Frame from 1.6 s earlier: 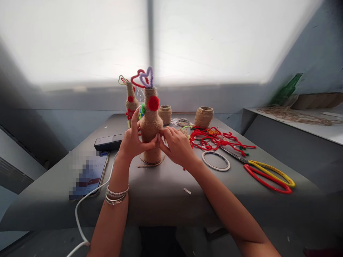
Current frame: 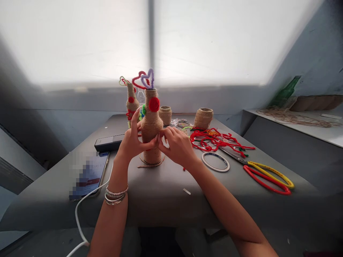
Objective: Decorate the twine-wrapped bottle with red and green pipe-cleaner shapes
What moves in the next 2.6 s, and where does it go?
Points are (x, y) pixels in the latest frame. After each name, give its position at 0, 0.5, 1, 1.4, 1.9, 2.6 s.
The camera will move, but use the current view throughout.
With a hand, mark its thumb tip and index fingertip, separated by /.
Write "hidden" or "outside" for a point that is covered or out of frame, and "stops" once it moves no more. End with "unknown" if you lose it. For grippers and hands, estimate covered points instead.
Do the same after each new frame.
right hand: (160, 137)/(162, 138) (159, 137)/(161, 139) (159, 137)/(161, 140) (158, 136)/(161, 139) (162, 137)/(164, 140) (191, 128)/(190, 131)

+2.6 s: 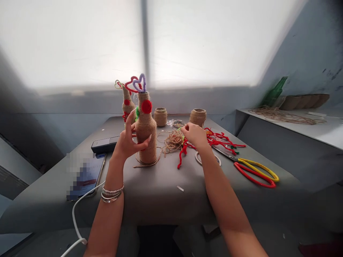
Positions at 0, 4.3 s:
left hand: (149, 139)/(135, 110) (160, 145)/(154, 147)
right hand: (184, 128)/(184, 131) (171, 187)/(177, 191)

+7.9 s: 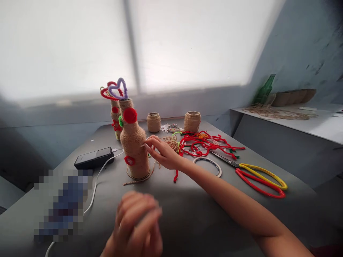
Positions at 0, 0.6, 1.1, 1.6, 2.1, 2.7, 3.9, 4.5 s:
left hand: (154, 207)/(159, 201) (141, 153)/(116, 130) (140, 152)/(113, 125) (140, 149)/(112, 126) (141, 150)/(113, 127) (142, 150)/(114, 127) (132, 148)/(112, 128) unknown
right hand: (146, 149)/(142, 148) (145, 151)/(142, 148) (145, 151)/(143, 148) (143, 152)/(144, 149) (142, 154)/(132, 126) (142, 150)/(130, 136) (139, 152)/(126, 136) (142, 160)/(127, 134)

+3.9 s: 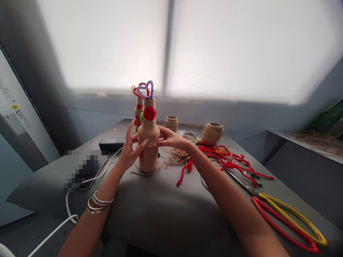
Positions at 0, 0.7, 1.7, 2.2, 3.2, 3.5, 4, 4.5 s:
right hand: (151, 146)/(144, 130) (152, 153)/(145, 128) (150, 148)/(152, 150) (150, 148)/(152, 151) (150, 148)/(152, 151) (151, 148)/(153, 151) stops

